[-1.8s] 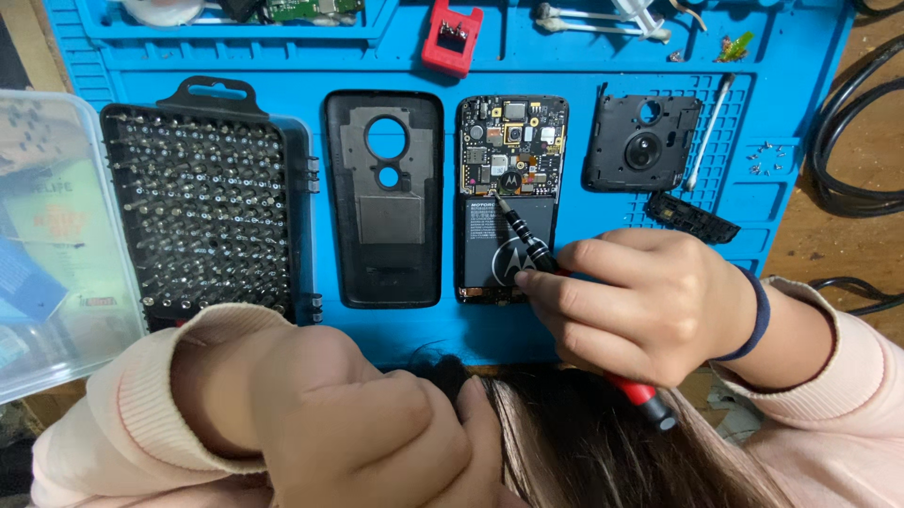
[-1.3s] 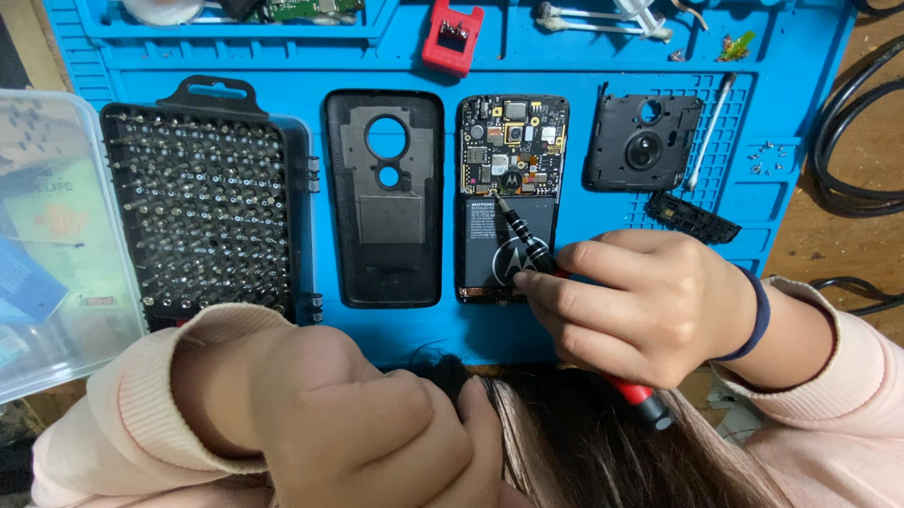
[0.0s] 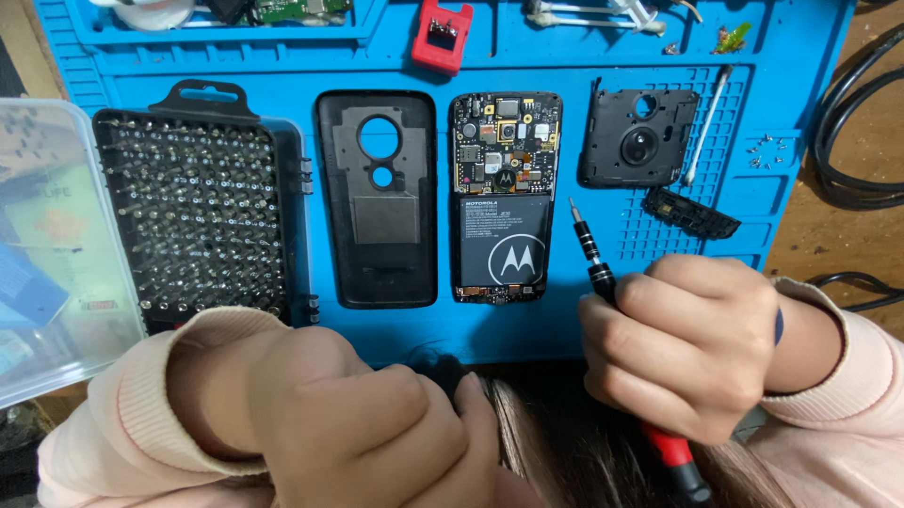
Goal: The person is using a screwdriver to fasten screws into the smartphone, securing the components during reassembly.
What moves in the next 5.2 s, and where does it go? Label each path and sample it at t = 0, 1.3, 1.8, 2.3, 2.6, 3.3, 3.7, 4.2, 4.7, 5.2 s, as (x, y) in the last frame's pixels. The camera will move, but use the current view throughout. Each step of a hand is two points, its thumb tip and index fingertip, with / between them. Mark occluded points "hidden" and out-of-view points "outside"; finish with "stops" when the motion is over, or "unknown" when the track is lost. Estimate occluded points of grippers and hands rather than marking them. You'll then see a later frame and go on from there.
red and black precision screwdriver: (634, 353) (621, 341) (617, 334) (573, 300) (523, 245) (534, 256) (534, 225) (542, 253) (560, 297) (558, 299)
left hand: (511, 483)/(473, 412) (518, 481)/(466, 412) (520, 489)/(469, 405) (517, 485)/(476, 404) (520, 476)/(468, 408) (467, 438)/(472, 398) (505, 474)/(475, 401) (506, 467)/(470, 408) (509, 467)/(468, 411) (517, 475)/(465, 409)
right hand: (576, 350)/(618, 352) (570, 359)/(584, 323) (567, 348)/(579, 314) (550, 339)/(544, 316) (519, 279)/(498, 256) (519, 280)/(514, 260) (538, 263)/(501, 221) (538, 282)/(509, 252) (542, 314)/(540, 301) (538, 313)/(533, 301)

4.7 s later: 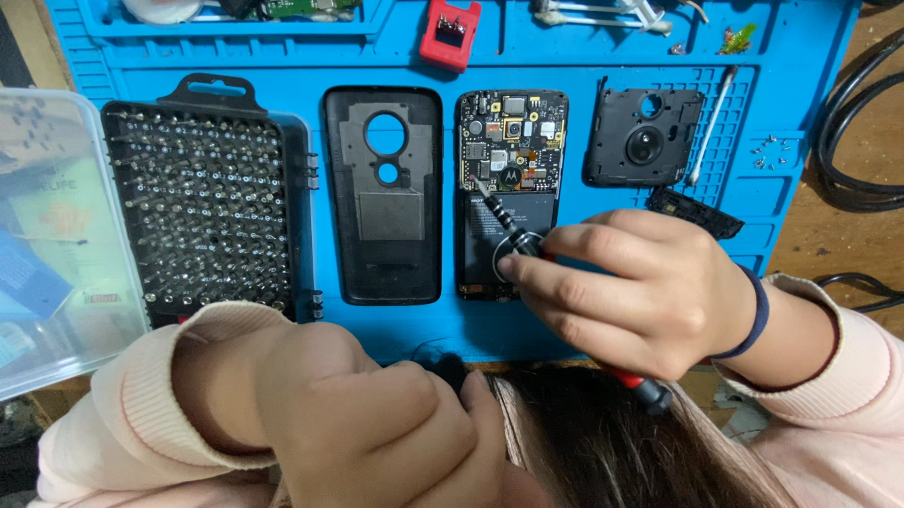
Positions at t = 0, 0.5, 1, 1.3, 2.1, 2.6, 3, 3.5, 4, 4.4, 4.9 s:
red and black precision screwdriver: (566, 294) (563, 296) (575, 319) (590, 313) (599, 295) (596, 294) (596, 293) (596, 294) (648, 350) (630, 341) (615, 326)
left hand: (515, 462)/(474, 406) (523, 469)/(471, 404) (537, 502)/(484, 399) (527, 478)/(474, 406) (509, 472)/(476, 406) (511, 470)/(474, 408) (502, 459)/(472, 410) (536, 500)/(482, 402) (506, 463)/(483, 409) (510, 466)/(467, 417) (514, 471)/(477, 409)
right hand: (548, 310)/(546, 298) (544, 309)/(539, 298) (553, 330)/(547, 319) (546, 310)/(556, 308) (571, 294)/(586, 297) (568, 291)/(582, 296) (568, 286)/(588, 298) (569, 289)/(588, 295) (590, 354)/(607, 331) (574, 337)/(591, 319) (567, 319)/(579, 305)

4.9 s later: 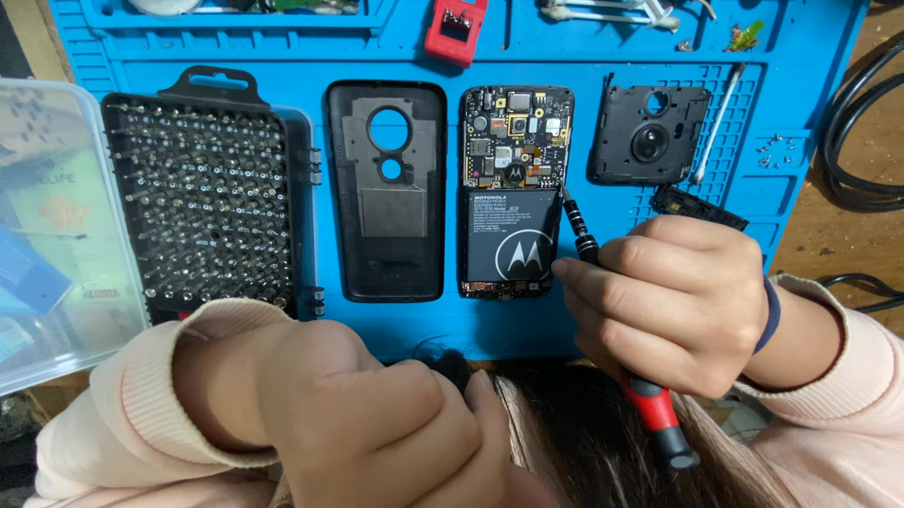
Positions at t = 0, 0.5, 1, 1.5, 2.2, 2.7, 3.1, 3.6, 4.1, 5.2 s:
red and black precision screwdriver: (621, 325) (631, 319) (619, 272) (595, 250) (622, 255) (612, 263) (581, 280) stops
black inner cover plate with camera lens: (650, 135) (650, 135) (650, 135) (650, 135) (650, 135) (650, 135) (650, 135) (650, 135) (645, 140) (512, 162)
opened Motorola smartphone: (513, 192) (513, 192) (513, 192) (513, 192) (513, 192) (513, 192) (503, 194) (506, 196) (505, 193) (509, 216)
left hand: (519, 469)/(481, 408) (520, 475)/(484, 397) (533, 482)/(478, 407) (496, 448)/(480, 401) (507, 454)/(477, 410) (477, 313)/(465, 346) (441, 304)/(423, 278) (452, 292)/(415, 254) (455, 290)/(410, 250) (451, 242)/(445, 107)
right hand: (572, 317)/(584, 303) (580, 319)/(587, 299) (578, 270)/(571, 251) (564, 255)/(547, 221) (589, 266)/(584, 246) (564, 278)/(603, 268) (577, 293)/(591, 302) (752, 160)/(683, 164) (647, 239)/(666, 115) (512, 235)/(552, 128)

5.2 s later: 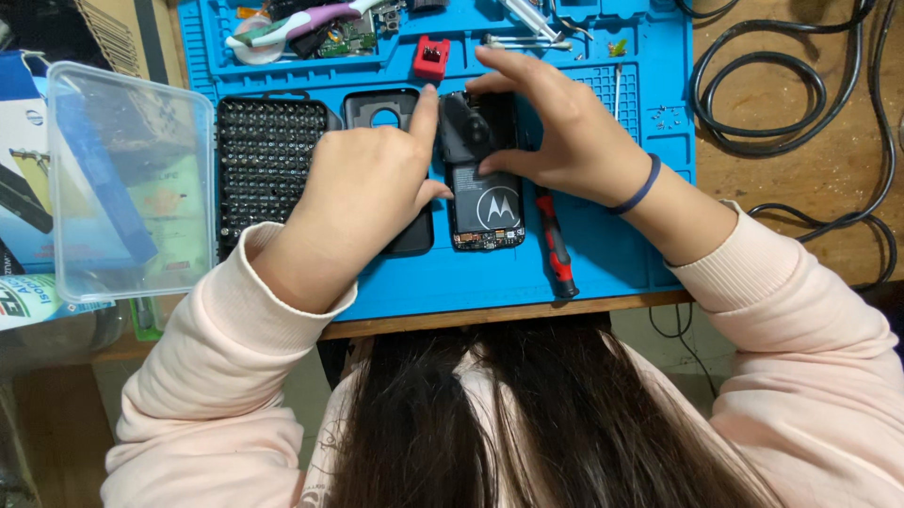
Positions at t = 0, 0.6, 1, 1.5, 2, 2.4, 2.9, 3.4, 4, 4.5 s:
black inner cover plate with camera lens: (477, 126) (478, 120) (486, 117) (521, 156) (490, 154) (484, 141) (483, 140) (490, 119) (483, 123) (483, 125)
left hand: (444, 196)/(429, 88) (452, 232)/(445, 115) (455, 229)/(435, 107) (475, 164)/(476, 151) (461, 132)/(462, 102) (443, 139)/(463, 73) (430, 154)/(456, 62) (429, 126)/(463, 53) (414, 174)/(457, 119) (423, 172)/(462, 117)
right hand: (484, 171)/(482, 54) (491, 162)/(494, 43) (492, 147)/(503, 47) (495, 184)/(508, 79) (517, 137)/(493, 131) (512, 139)/(498, 116) (526, 150)/(491, 94) (500, 142)/(503, 64) (505, 161)/(499, 73) (517, 161)/(510, 86)

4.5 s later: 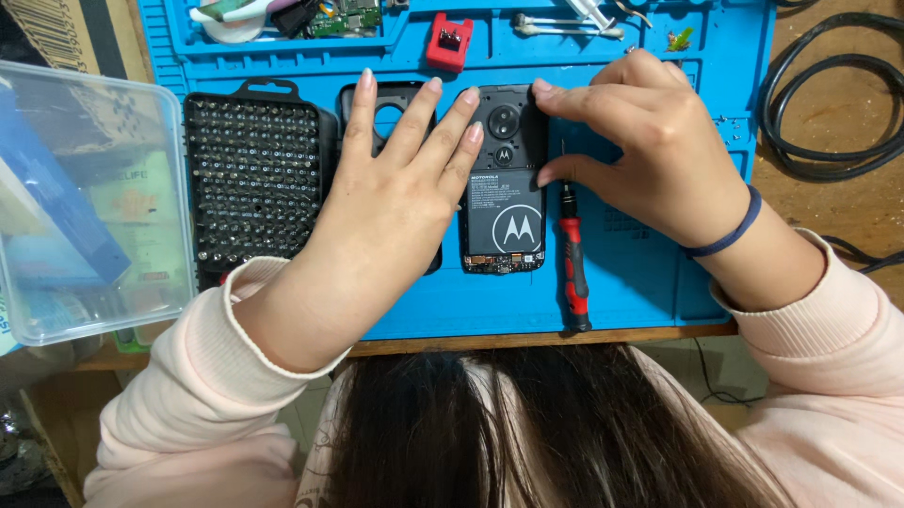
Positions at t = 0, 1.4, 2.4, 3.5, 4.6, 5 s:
black inner cover plate with camera lens: (504, 127) (508, 134) (543, 273) (546, 299) (552, 220) (553, 132)
opened Motorola smartphone: (504, 178) (504, 184) (534, 297) (516, 252) (552, 218) (530, 172)
left hand: (432, 190)/(481, 126) (485, 252)/(494, 263) (539, 294)/(538, 261) (495, 273)/(528, 280) (454, 206)/(503, 206) (526, 218)/(471, 104)
right hand: (542, 179)/(543, 94) (529, 177)/(542, 91) (571, 289)/(570, 239) (551, 305)/(565, 275) (602, 179)/(562, 188) (571, 173)/(591, 151)

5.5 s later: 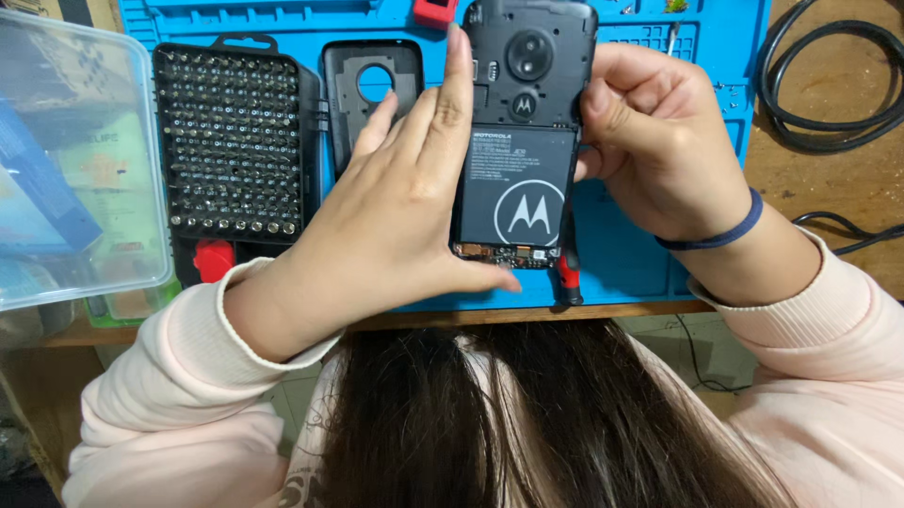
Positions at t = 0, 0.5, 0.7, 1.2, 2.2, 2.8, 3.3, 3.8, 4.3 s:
black inner cover plate with camera lens: (527, 65) (533, 52) (539, 59) (543, 61) (532, 69) (525, 85) (523, 108) (530, 118) (534, 106)
opened Motorola smartphone: (521, 137) (525, 125) (530, 130) (532, 133) (528, 140) (526, 157) (521, 173) (524, 174) (529, 165)
left hand: (525, 303)/(457, 39) (528, 271)/(454, 39) (526, 276)/(459, 48) (530, 272)/(455, 45) (471, 159)/(505, 135) (471, 158)/(461, 194) (469, 171)/(420, 213) (472, 175)/(406, 222) (481, 166)/(456, 204)
right hand: (585, 103)/(547, 80) (589, 163)/(539, 106) (586, 163)/(554, 142) (591, 147)/(603, 167) (591, 147)/(544, 127) (590, 161)/(539, 143) (583, 186)/(538, 159) (591, 194)/(548, 169) (580, 170)/(549, 155)

